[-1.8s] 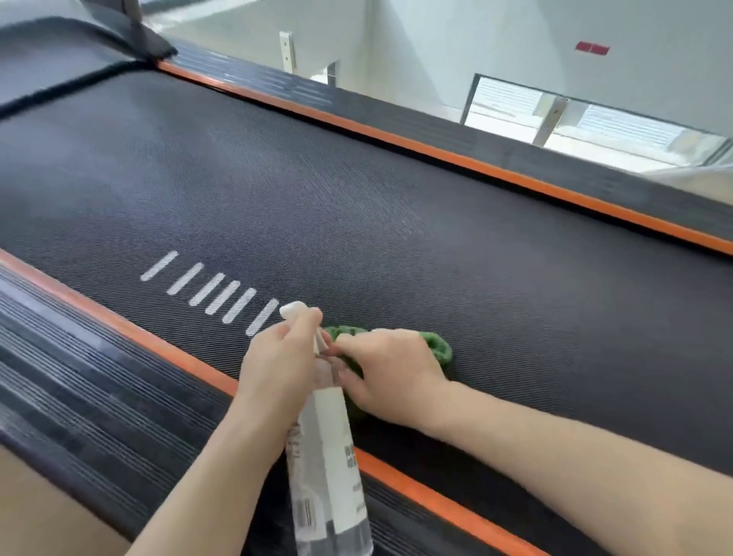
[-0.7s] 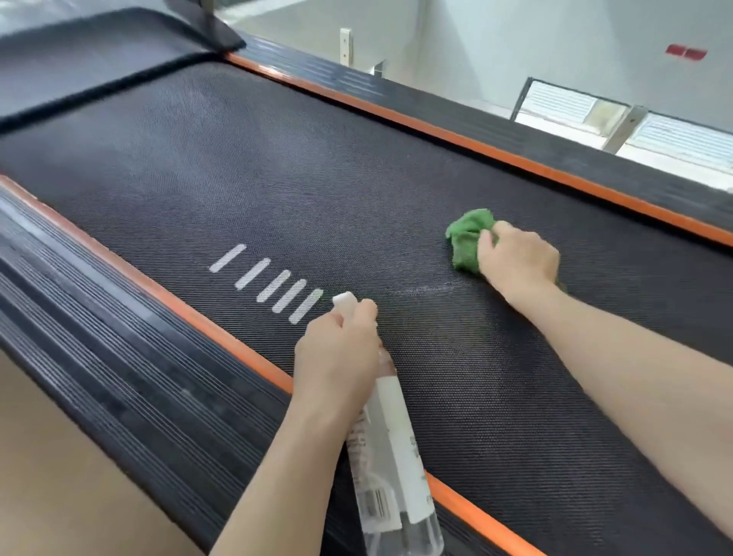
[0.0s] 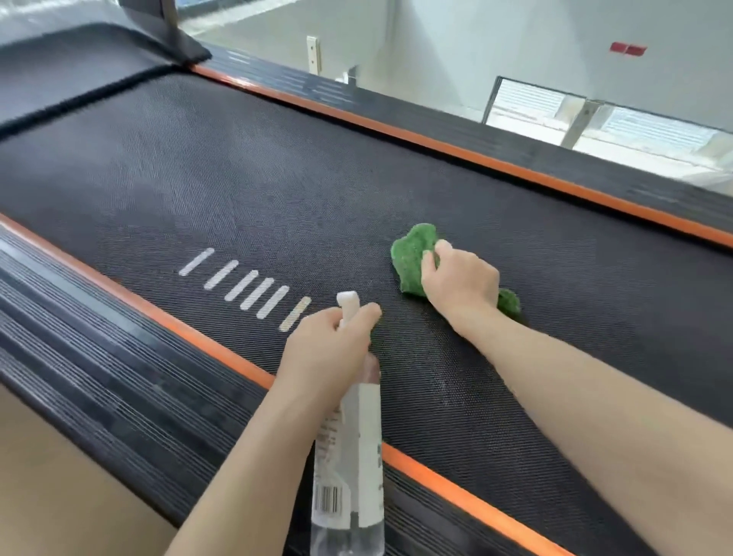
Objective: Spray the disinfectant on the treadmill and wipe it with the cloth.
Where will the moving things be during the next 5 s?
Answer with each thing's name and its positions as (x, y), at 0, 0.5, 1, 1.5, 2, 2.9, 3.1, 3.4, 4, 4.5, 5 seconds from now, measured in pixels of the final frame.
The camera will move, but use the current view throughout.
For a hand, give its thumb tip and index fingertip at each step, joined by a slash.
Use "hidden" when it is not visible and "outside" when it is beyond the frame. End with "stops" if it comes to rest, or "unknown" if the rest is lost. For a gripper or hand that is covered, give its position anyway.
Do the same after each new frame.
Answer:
clear spray bottle with white label: (349, 433) (355, 439) (346, 420) (302, 453) (268, 461) (275, 443) (282, 453) (299, 441) (321, 437) (332, 432) (337, 441)
green cloth: (426, 264) (456, 306) (445, 379) (365, 373) (317, 291) (349, 376) (347, 282) (368, 345) (378, 313) (494, 226) (402, 390)
left hand: (378, 306)/(364, 341) (390, 296)/(373, 335) (358, 297)/(345, 336) (329, 307)/(314, 355) (287, 308)/(276, 356) (296, 306)/(284, 343) (305, 313)/(290, 346) (326, 310)/(313, 345) (354, 306)/(335, 343) (355, 302)/(351, 340) (376, 304)/(351, 346)
right hand: (431, 249)/(439, 263) (458, 289)/(472, 302) (443, 370)/(458, 377) (344, 383)/(369, 385) (314, 282)/(329, 288) (340, 397)/(366, 395) (346, 265)/(363, 272) (367, 327)/(388, 338) (378, 302)/(394, 312) (513, 225)/(517, 231) (387, 385)/(413, 392)

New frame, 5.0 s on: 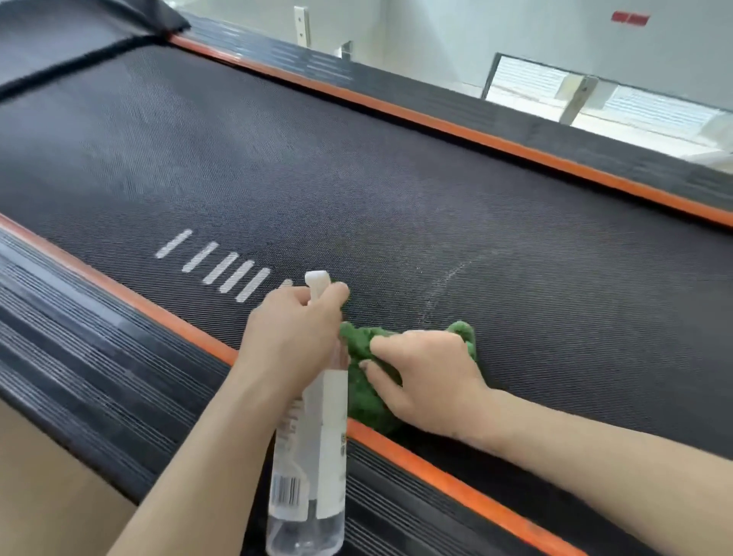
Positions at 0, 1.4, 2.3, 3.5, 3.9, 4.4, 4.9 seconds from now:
clear spray bottle with white label: (314, 424) (266, 424) (212, 427) (178, 445) (147, 424) (130, 373) (107, 364)
green cloth: (384, 373) (359, 380) (278, 244) (253, 245) (223, 304) (171, 263) (154, 251)
left hand: (353, 283)/(331, 328) (303, 274)/(301, 317) (200, 281)/(220, 326) (183, 312)/(194, 347) (168, 293)/(170, 330) (130, 252)/(136, 279) (97, 244)/(113, 277)
right hand: (368, 367)/(396, 374) (353, 368)/(380, 372) (273, 230)/(289, 242) (250, 225)/(269, 237) (222, 310)/(247, 309) (161, 275)/(181, 274) (149, 235)/(169, 239)

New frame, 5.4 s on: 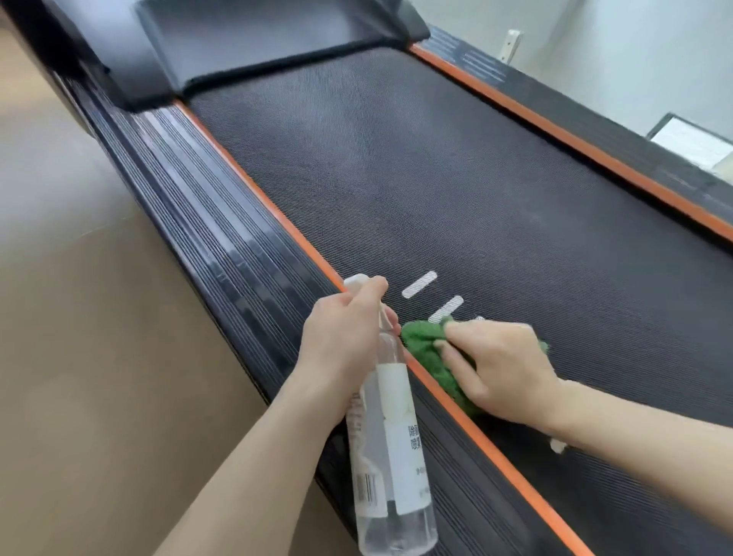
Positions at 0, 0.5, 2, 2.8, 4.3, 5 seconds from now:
clear spray bottle with white label: (385, 422) (374, 396) (368, 388) (371, 384) (374, 391) (389, 399)
green cloth: (444, 360) (448, 355) (387, 262) (444, 204) (443, 329) (511, 382)
left hand: (388, 277)/(405, 325) (382, 264)/(382, 296) (362, 255)/(374, 298) (361, 251)/(380, 297) (358, 255)/(373, 298) (402, 267)/(407, 309)
right hand: (439, 340)/(460, 355) (450, 355)/(472, 369) (385, 237)/(404, 249) (460, 197)/(486, 205) (416, 324)/(439, 331) (480, 402)/(504, 414)

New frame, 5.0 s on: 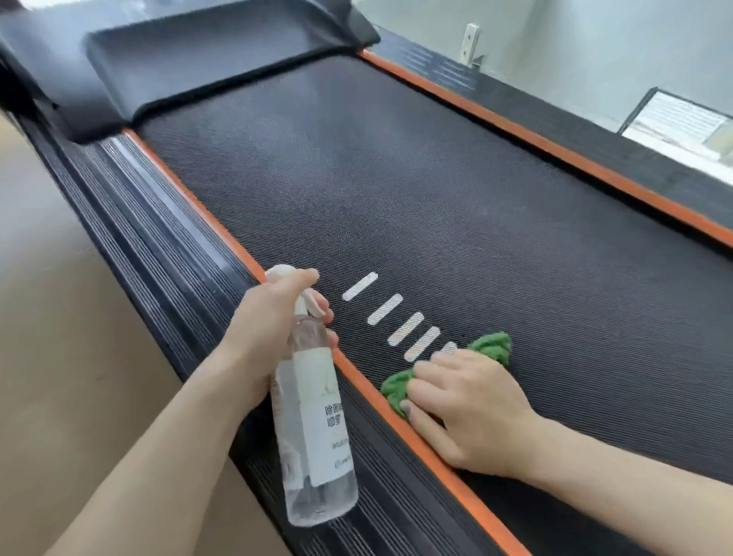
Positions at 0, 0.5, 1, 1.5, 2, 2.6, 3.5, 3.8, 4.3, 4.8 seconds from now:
clear spray bottle with white label: (309, 399) (372, 395) (385, 410) (319, 403) (281, 348) (223, 334) (224, 331) (224, 322) (221, 326) (283, 294)
green cloth: (435, 374) (441, 290) (480, 274) (473, 320) (435, 382) (278, 203) (235, 193) (316, 278) (262, 223) (342, 181)
left hand: (321, 273)/(323, 312) (396, 244)/(407, 303) (419, 289)/(424, 310) (365, 277)/(362, 316) (289, 233)/(284, 265) (216, 228)/(223, 256) (186, 220)/(229, 265) (190, 219)/(228, 264) (198, 220)/(228, 258) (279, 196)/(298, 230)
right hand: (405, 395)/(432, 404) (435, 272)/(449, 291) (483, 247)/(490, 266) (474, 292)/(487, 317) (436, 360)/(450, 388) (255, 180)/(275, 191) (201, 177)/(222, 194) (285, 278)/(313, 295) (227, 209)/(251, 226) (342, 148)/(355, 166)

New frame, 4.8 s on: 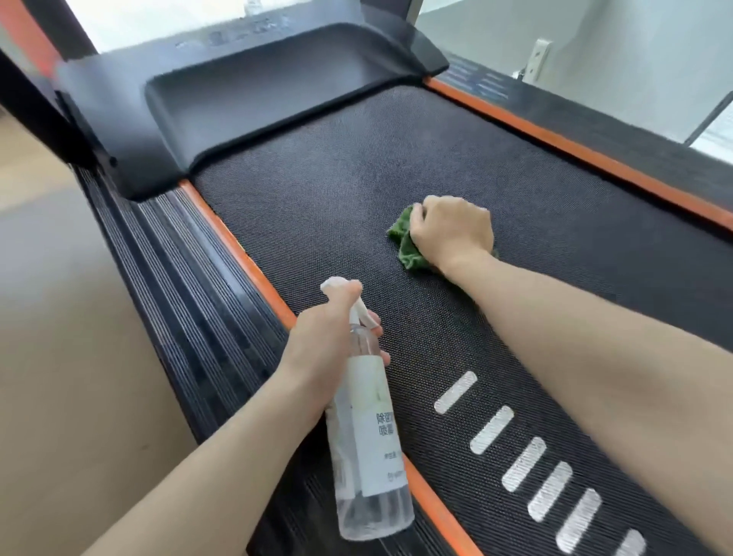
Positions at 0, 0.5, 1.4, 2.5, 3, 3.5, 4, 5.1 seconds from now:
clear spray bottle with white label: (363, 413) (357, 435) (405, 427) (267, 366) (234, 359) (198, 304) (195, 298) (241, 269)
green cloth: (417, 238) (448, 450) (566, 249) (405, 378) (303, 236) (310, 297) (291, 286) (324, 190)
left hand: (359, 281)/(380, 323) (368, 302)/(380, 340) (433, 306)/(441, 347) (258, 245)/(273, 283) (203, 254)/(227, 282) (177, 217)/(200, 240) (174, 219)/(206, 245) (254, 191)/(263, 216)
right hand: (420, 203)/(433, 221) (442, 398)/(472, 421) (598, 227)/(600, 248) (397, 352)/(421, 374) (289, 199)/(308, 214) (291, 273)/(312, 287) (281, 266)/(306, 286) (327, 164)/(337, 184)

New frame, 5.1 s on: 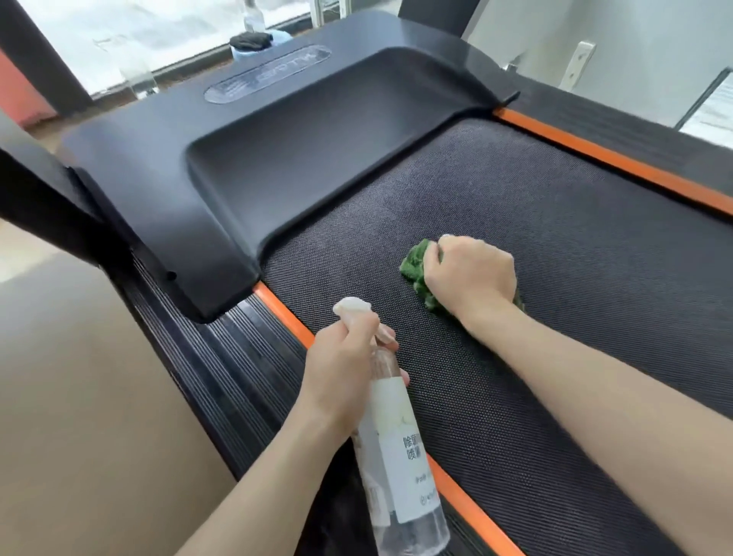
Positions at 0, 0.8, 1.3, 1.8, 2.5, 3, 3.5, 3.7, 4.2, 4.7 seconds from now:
clear spray bottle with white label: (389, 433) (354, 411) (308, 397) (291, 405) (298, 406) (293, 403) (299, 401) (300, 404) (309, 391) (351, 285)
green cloth: (431, 275) (432, 414) (346, 269) (355, 345) (348, 268) (279, 263) (342, 330) (360, 272) (390, 353) (427, 347)
left hand: (382, 315)/(394, 345) (330, 291)/(346, 325) (280, 291)/(297, 320) (260, 284)/(290, 324) (267, 289)/(298, 327) (246, 287)/(297, 317) (256, 286)/(302, 314) (259, 289)/(303, 320) (301, 279)/(310, 310) (368, 203)/(367, 218)
right hand: (433, 244)/(444, 265) (433, 373)/(461, 394) (334, 227)/(352, 244) (339, 309)/(365, 321) (344, 234)/(364, 251) (270, 247)/(293, 256) (337, 303)/(360, 319) (356, 238)/(376, 251) (386, 317)/(412, 333) (427, 316)/(452, 334)

